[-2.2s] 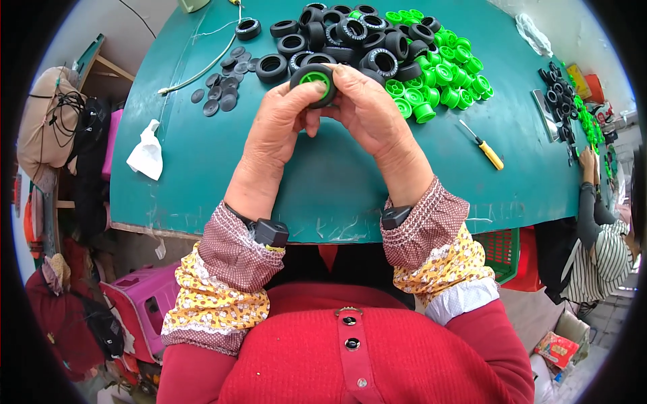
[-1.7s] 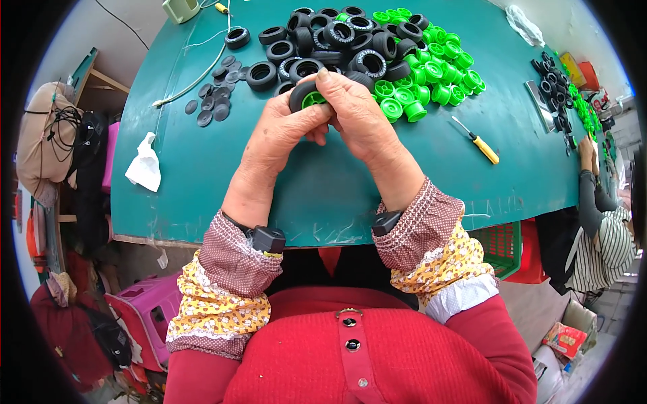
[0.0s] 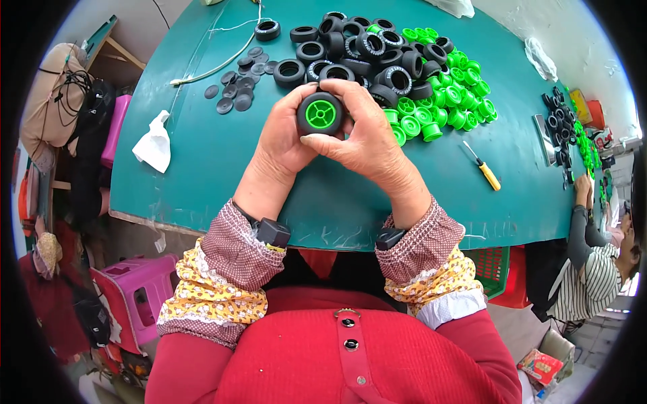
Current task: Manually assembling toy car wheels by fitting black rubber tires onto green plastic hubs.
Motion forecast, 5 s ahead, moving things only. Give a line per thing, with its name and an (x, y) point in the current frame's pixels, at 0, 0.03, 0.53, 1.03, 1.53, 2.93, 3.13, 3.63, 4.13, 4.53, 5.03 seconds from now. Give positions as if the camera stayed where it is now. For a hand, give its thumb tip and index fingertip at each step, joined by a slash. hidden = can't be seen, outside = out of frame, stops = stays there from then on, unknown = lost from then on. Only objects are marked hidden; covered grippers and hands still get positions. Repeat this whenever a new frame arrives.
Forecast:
black toy wheel with green hub: (320, 114) (321, 115) (317, 116) (339, 101) (333, 98) (325, 91) (333, 86) (336, 94) (336, 84) (318, 103) (337, 108)
left hand: (309, 83)/(333, 88) (309, 84)/(331, 89) (306, 86)/(326, 95) (318, 83)/(338, 92) (307, 79)/(328, 81) (331, 105)/(328, 70) (344, 110)/(327, 61) (356, 115)/(334, 78) (327, 83)/(320, 70) (305, 97)/(325, 70) (316, 90)/(335, 88)
right hand: (310, 141)/(325, 89) (310, 143)/(325, 88) (310, 139)/(321, 92) (318, 124)/(340, 76) (305, 117)/(340, 75) (350, 86)/(331, 79) (361, 83)/(341, 73) (362, 81)/(340, 76) (339, 95)/(344, 73) (311, 131)/(331, 77) (312, 125)/(334, 79)

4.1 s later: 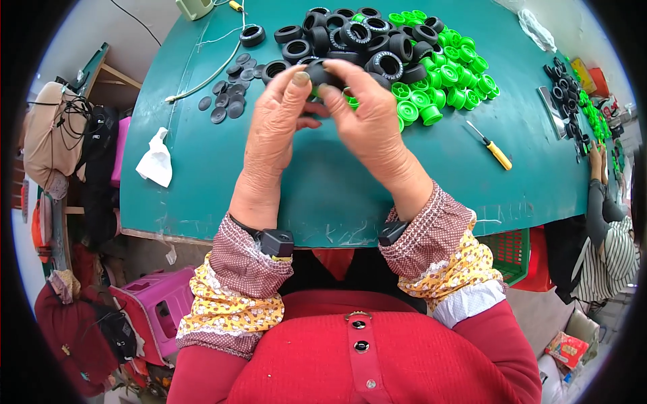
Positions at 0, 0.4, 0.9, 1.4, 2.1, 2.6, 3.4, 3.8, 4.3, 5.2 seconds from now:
black toy wheel with green hub: (321, 78) (307, 99) (326, 102) (326, 105) (339, 110) (390, 178) (382, 221) (371, 150) (327, 107) (349, 110)
left hand: (310, 77)/(306, 66) (291, 95)/(310, 66) (302, 87)/(322, 81) (299, 84)/(321, 83) (349, 119)/(352, 103) (404, 195)/(401, 171) (376, 193)/(398, 184) (367, 140)/(384, 131) (333, 116)/(351, 101) (343, 109)/(358, 104)
right hand: (326, 89)/(329, 66) (303, 128)/(315, 71) (303, 123)/(318, 73) (303, 129)/(322, 74) (328, 146)/(337, 85) (422, 157)/(381, 168) (363, 243)/(380, 191) (349, 179)/(371, 115) (318, 138)/(321, 98) (332, 138)/(330, 95)

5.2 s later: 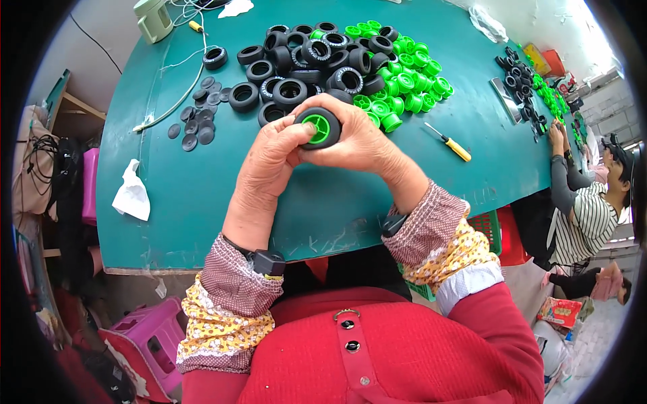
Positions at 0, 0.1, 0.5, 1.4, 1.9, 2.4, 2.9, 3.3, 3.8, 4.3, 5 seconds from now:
black toy wheel with green hub: (316, 128) (311, 120) (307, 115) (321, 110) (313, 114) (315, 112) (510, 198) hidden hidden hidden hidden
white tissue: (131, 194) (131, 194) (131, 194) (131, 194) (131, 194) (131, 194) (131, 194) (131, 194) (131, 194) (135, 200) (254, 78)
left hand: (312, 129)/(324, 121) (310, 126)/(320, 117) (308, 125)/(315, 118) (311, 119)/(306, 98) (302, 112)/(305, 93) (297, 107)/(305, 90) (275, 109)/(293, 103) (266, 101)/(276, 100) (273, 106)/(286, 102) (297, 98)/(316, 102) (408, 181)/(391, 139)
right hand: (303, 157)/(297, 115) (295, 148)/(298, 108) (294, 137)/(308, 99) (296, 134)/(317, 92) (291, 132)/(314, 89) (294, 127)/(317, 94) (492, 206)/(518, 184) (468, 188)/(478, 167) (187, 182)/(179, 168) (148, 189)/(133, 180) (289, 62)/(280, 55)

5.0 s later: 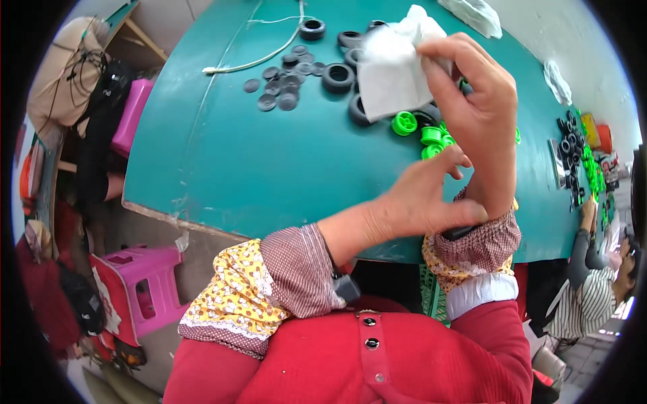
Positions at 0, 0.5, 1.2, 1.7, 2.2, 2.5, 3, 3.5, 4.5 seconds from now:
white tissue: (396, 69) hidden hidden hidden hidden hidden hidden hidden (239, 121)
left hand: (477, 210)/(467, 168) (480, 286)/(496, 276) (470, 320)/(479, 304) (467, 330)/(477, 316) (444, 323)/(456, 310) (448, 328)/(462, 317) (465, 335)/(480, 325) (458, 319)/(476, 306) (378, 260)/(383, 244)
right hand: (424, 68)/(420, 58) (476, 142)/(460, 131) (498, 215)/(497, 198) (430, 311)/(440, 296) (454, 336)/(468, 331) (443, 365)/(455, 368) (407, 361)/(415, 374) (492, 292)/(485, 312) (240, 100)/(243, 104)

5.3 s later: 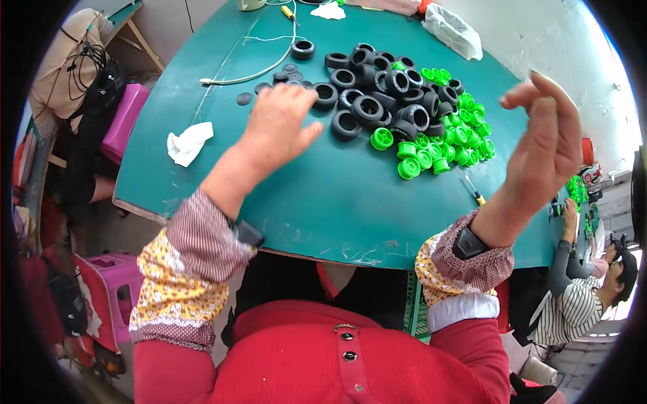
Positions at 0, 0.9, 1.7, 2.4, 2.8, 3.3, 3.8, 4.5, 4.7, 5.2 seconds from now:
black rubber tire: (325, 96) (407, 140) (388, 139) (367, 120) (367, 142) (362, 126) (356, 125) (358, 130) (360, 129) (365, 125)
green plastic hub: (408, 168) (408, 168) (408, 168) (392, 176) (390, 151) (394, 122) (388, 126) (375, 132) (365, 136) (372, 131)
left hand: (319, 128)/(315, 101) (407, 154)/(402, 134) (380, 128)/(393, 135) (356, 107)/(372, 116) (358, 123)/(372, 130) (350, 109)/(369, 115) (341, 108)/(360, 111) (349, 101)/(371, 121) (352, 102)/(373, 124) (389, 140)/(381, 123)
right hand: (534, 95)/(526, 69) (449, 164)/(462, 159) (429, 151)/(427, 141) (390, 193)/(400, 170) (391, 157)/(390, 162) (404, 124)/(389, 124) (402, 124)/(383, 124) (377, 136)/(378, 118) (371, 140)/(370, 121) (388, 132)/(376, 115)

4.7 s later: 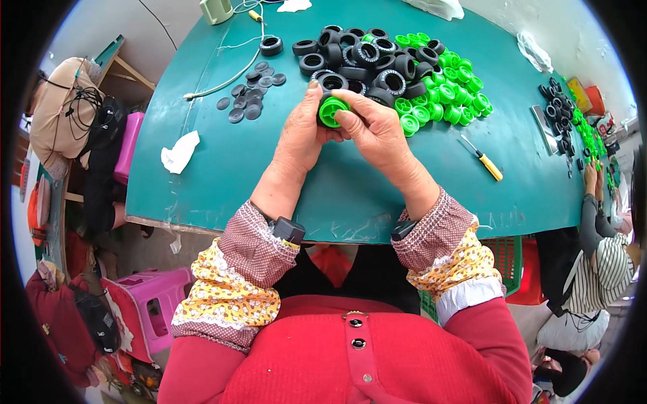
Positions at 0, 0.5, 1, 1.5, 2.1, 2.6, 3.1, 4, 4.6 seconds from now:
black rubber tire: (328, 107) (328, 101) (330, 107) (335, 101) (341, 106) (345, 106) (337, 104) (339, 108) (345, 110)
green plastic hub: (334, 112) (339, 106) (340, 110) (347, 104) (350, 110) (353, 110) (349, 110) (342, 112) (351, 112)
left hand: (312, 83)/(340, 99) (351, 110)/(347, 96) (350, 111)/(350, 96) (350, 102)/(354, 92) (358, 115)/(356, 96) (360, 118)/(359, 92) (344, 114)/(338, 78) (357, 117)/(358, 117) (362, 120)/(362, 123)
right hand: (338, 114)/(335, 97) (351, 102)/(341, 90) (350, 105)/(335, 97) (340, 121)/(339, 91) (345, 125)/(340, 106) (364, 100)/(346, 103) (347, 106)/(346, 100) (359, 99)/(345, 102) (364, 94)/(352, 108)

